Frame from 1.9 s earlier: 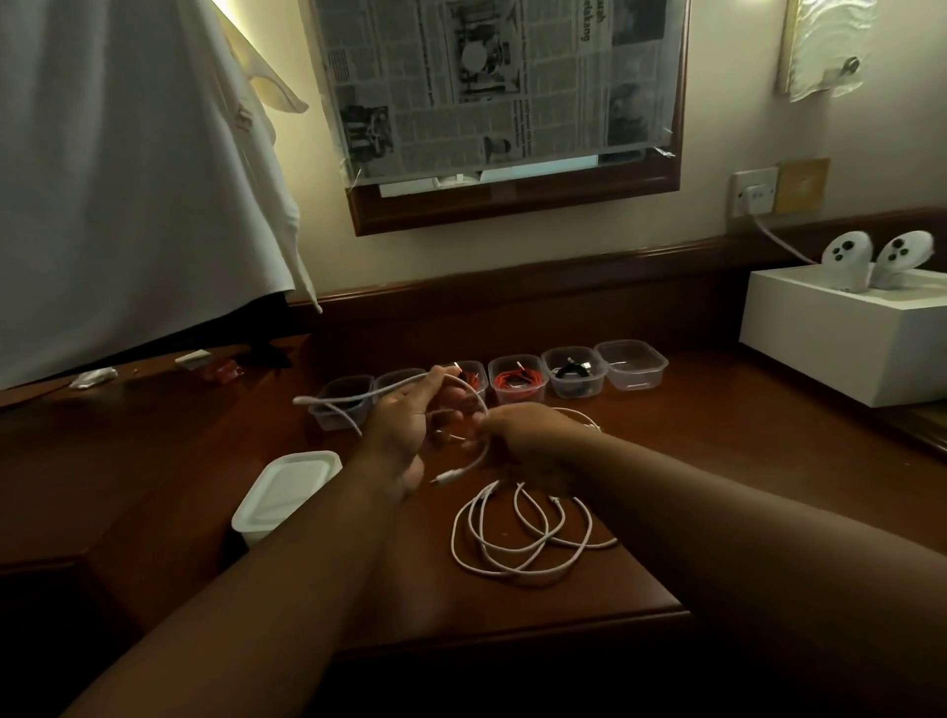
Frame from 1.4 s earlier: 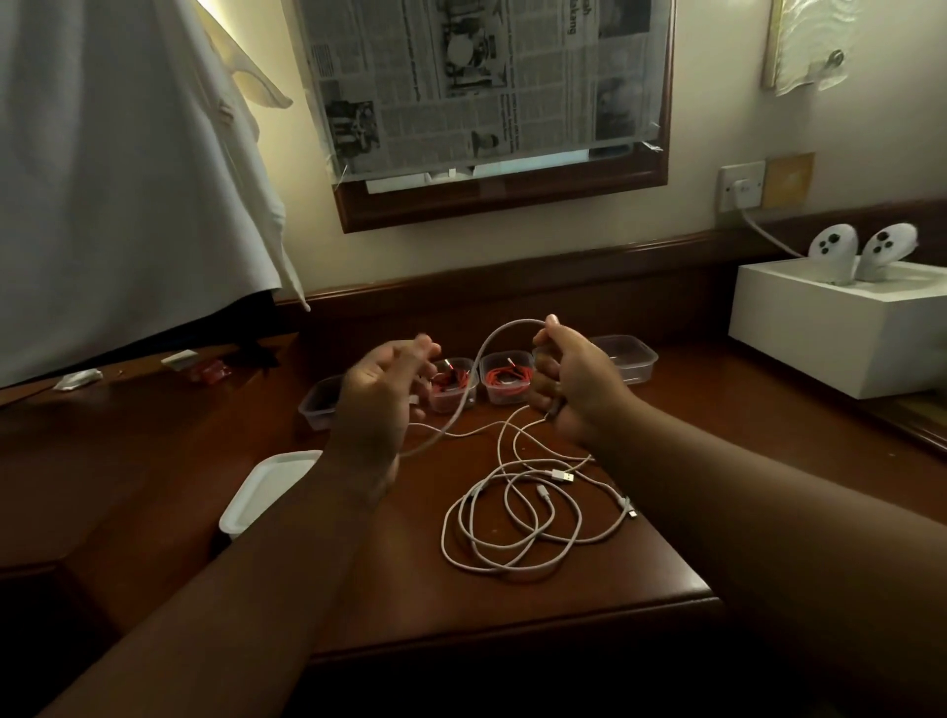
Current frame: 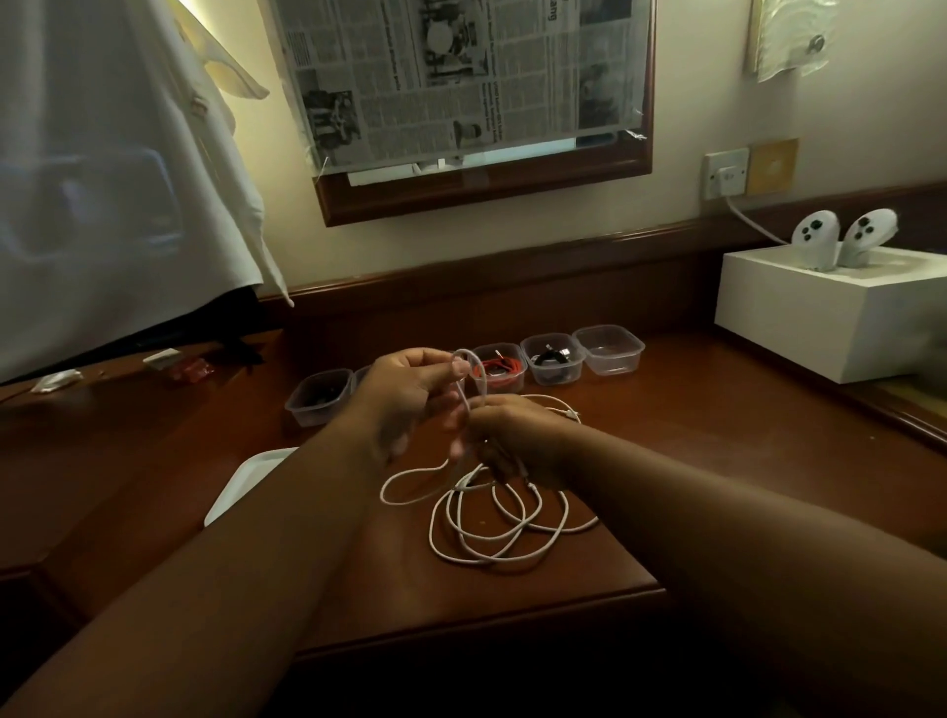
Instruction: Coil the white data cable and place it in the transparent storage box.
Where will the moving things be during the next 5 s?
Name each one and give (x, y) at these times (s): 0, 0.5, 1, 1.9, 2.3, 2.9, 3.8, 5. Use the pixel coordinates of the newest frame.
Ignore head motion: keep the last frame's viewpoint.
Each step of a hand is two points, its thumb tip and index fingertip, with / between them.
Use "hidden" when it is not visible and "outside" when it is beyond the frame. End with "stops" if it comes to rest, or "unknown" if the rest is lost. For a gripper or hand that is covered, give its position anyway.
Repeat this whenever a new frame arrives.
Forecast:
thick white USB cable: (466, 397) (554, 346) (519, 336) (581, 289) (612, 260) (556, 329) (556, 383) (554, 507)
left hand: (461, 365)/(464, 365) (434, 419)/(426, 418) (462, 324)/(484, 308) (481, 338)/(508, 323) (579, 454)/(577, 441) (528, 326)/(539, 332) (528, 364)/(537, 362) (459, 407)/(500, 393)
right hand: (458, 431)/(443, 428) (545, 327)/(547, 328) (492, 378)/(503, 368) (613, 281)/(606, 290) (643, 249)/(652, 266) (589, 331)/(590, 337) (596, 367)/(606, 381) (545, 461)/(561, 476)

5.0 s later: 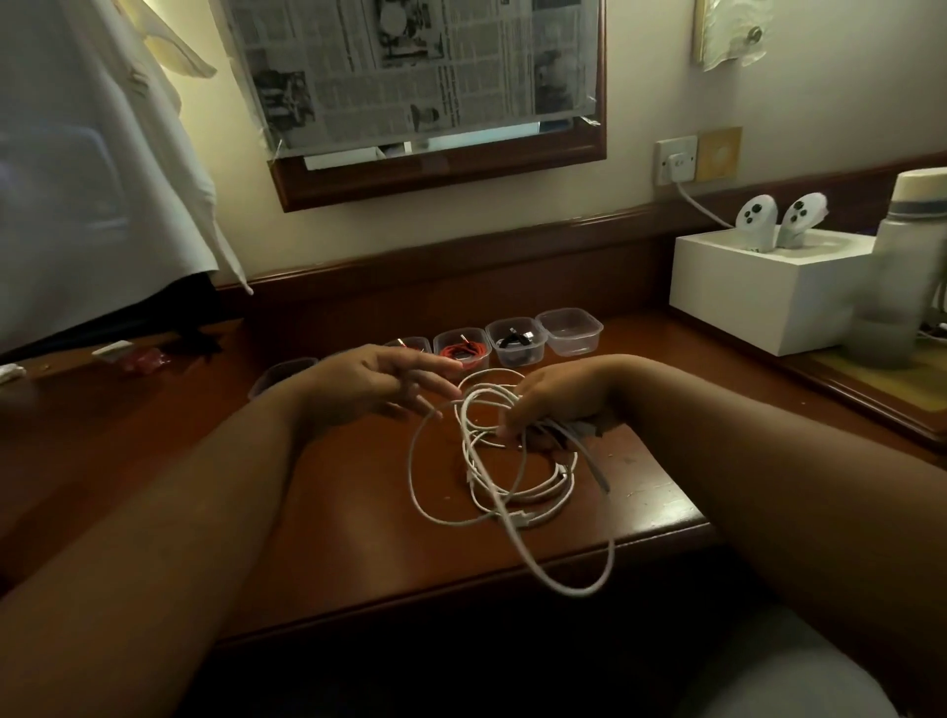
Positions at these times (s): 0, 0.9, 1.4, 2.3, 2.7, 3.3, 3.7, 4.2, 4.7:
thick white USB cable: (511, 474) (546, 521) (547, 609) (512, 489) (458, 481) (462, 444) (487, 463) (470, 440) (476, 346)
left hand: (419, 384)/(459, 368) (479, 459)/(480, 487) (482, 490)/(507, 544) (504, 431)/(511, 467) (457, 383)/(474, 414) (476, 432)/(486, 436) (490, 459)/(501, 425) (488, 417)/(474, 434) (475, 369)/(493, 379)
right hand: (502, 431)/(517, 444) (458, 452)/(456, 487) (456, 472)/(488, 487) (481, 398)/(492, 418) (470, 391)/(489, 411) (461, 397)/(478, 437) (491, 449)/(496, 483) (467, 399)/(499, 454) (473, 300)/(451, 298)

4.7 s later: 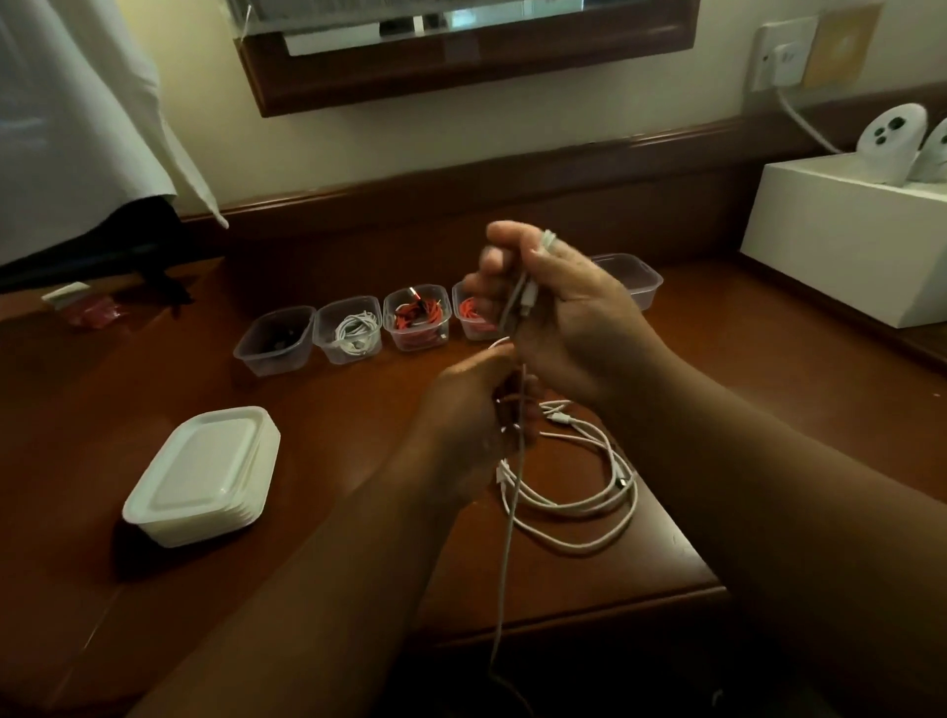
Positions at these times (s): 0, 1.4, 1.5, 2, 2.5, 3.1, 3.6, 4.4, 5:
thick white USB cable: (521, 318) (524, 350) (533, 330) (544, 313) (519, 348) (555, 309) (517, 354) (525, 358) (535, 328)
left hand: (517, 349)/(542, 364) (508, 350)/(526, 356) (529, 383)/(546, 377) (521, 396)/(537, 393) (500, 338)/(499, 344) (512, 387)/(526, 370) (491, 341)/(497, 344) (503, 360)/(521, 353) (511, 386)/(527, 397)
right hand: (521, 250)/(489, 248) (533, 287)/(526, 301) (545, 283)/(528, 298) (515, 324)/(522, 345) (506, 331)/(522, 353) (527, 323)/(531, 342) (506, 342)/(510, 360) (517, 309)/(494, 325) (506, 343)/(522, 369)

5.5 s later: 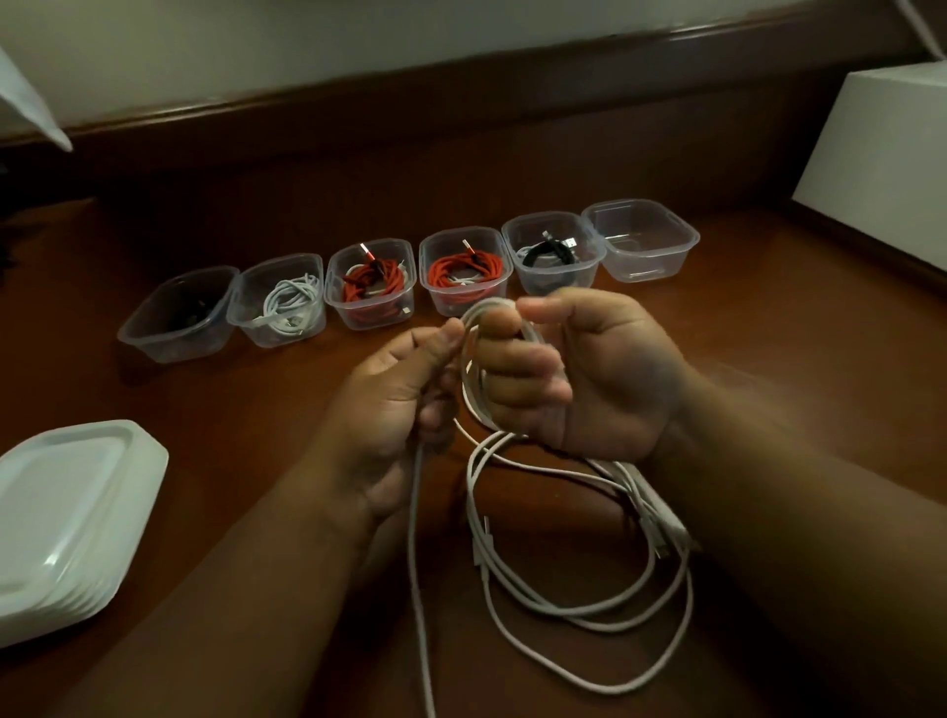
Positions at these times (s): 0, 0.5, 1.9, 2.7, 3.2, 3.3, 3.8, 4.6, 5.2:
thick white USB cable: (485, 355) (550, 287) (475, 372) (580, 348) (516, 355) (526, 354) (522, 341) (511, 360) (528, 310)
left hand: (461, 330)/(471, 339) (503, 400)/(521, 396) (456, 329)/(457, 383) (441, 359)/(458, 344) (524, 389)/(497, 347) (497, 364)/(487, 340) (475, 339)/(515, 332) (513, 388)/(534, 353) (492, 354)/(495, 346)
right hand: (509, 306)/(500, 327) (496, 315)/(512, 343) (475, 311)/(451, 353) (551, 269)/(569, 295) (523, 292)/(540, 311) (529, 286)/(540, 309) (541, 255)/(544, 289) (504, 294)/(503, 304) (577, 253)/(537, 264)

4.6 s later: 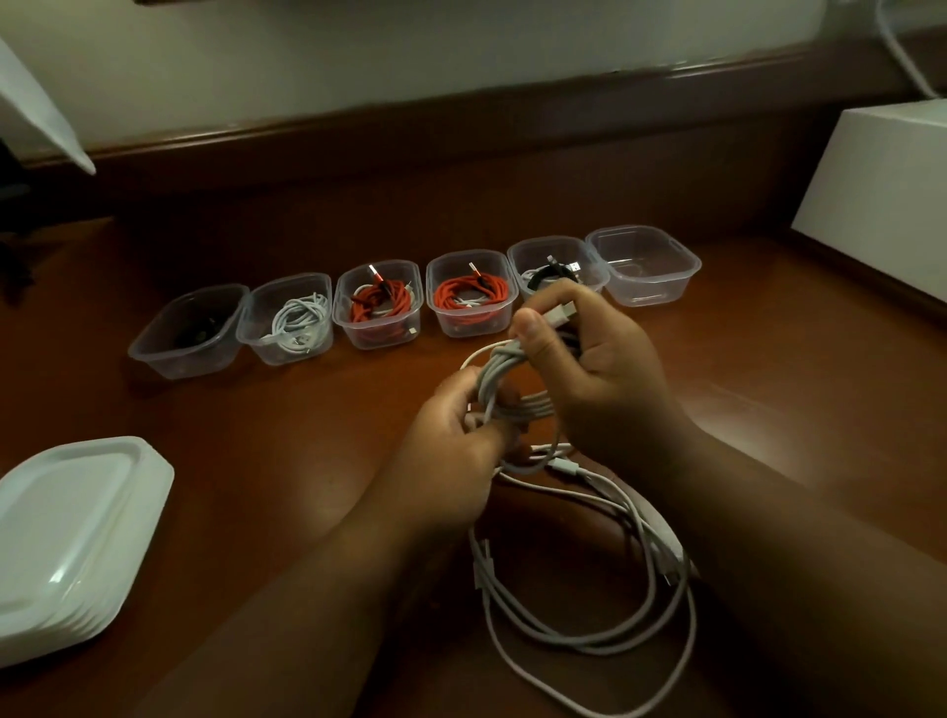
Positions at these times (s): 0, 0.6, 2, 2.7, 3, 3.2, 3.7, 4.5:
thick white USB cable: (518, 385) (534, 332) (455, 371) (465, 357) (449, 360) (420, 415) (273, 407) (169, 309)
left hand: (519, 412)/(540, 378) (501, 380)/(503, 371) (463, 405)/(454, 332) (486, 381)/(443, 289) (446, 357)/(403, 260) (449, 472)/(449, 304) (334, 466)/(310, 299) (195, 332)/(166, 308)
right hand: (513, 321)/(512, 331) (583, 280)/(544, 290) (491, 347)/(491, 350) (505, 340)/(486, 356) (487, 350)/(473, 360) (455, 371)/(443, 386) (350, 256)/(325, 371) (301, 456)/(314, 406)

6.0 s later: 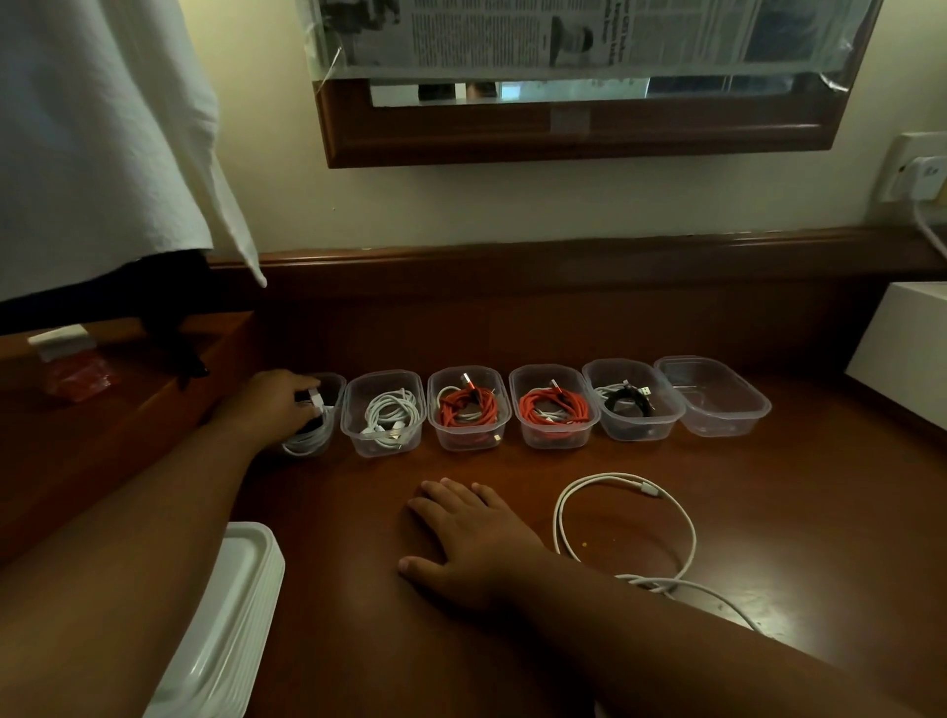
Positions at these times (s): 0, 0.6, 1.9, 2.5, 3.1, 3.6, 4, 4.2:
thick white USB cable: (306, 420) (298, 439) stops
thin white data cable: (673, 589) (673, 589) (581, 515) (600, 449) (734, 445) (801, 427) (758, 477) (776, 499)
left hand: (313, 409)/(315, 382) (405, 437)/(403, 430) (578, 408)/(592, 420) (540, 291)/(538, 299) (765, 600)/(771, 581) (705, 421)/(683, 426) (871, 485)/(862, 441) (916, 529)/outside
right hand: (401, 559)/(407, 490) (486, 521)/(477, 513) (715, 605)/(736, 618) (643, 677)/(612, 632) (925, 306)/(849, 371) outside (763, 504)/(747, 483) (738, 524)/(684, 483)

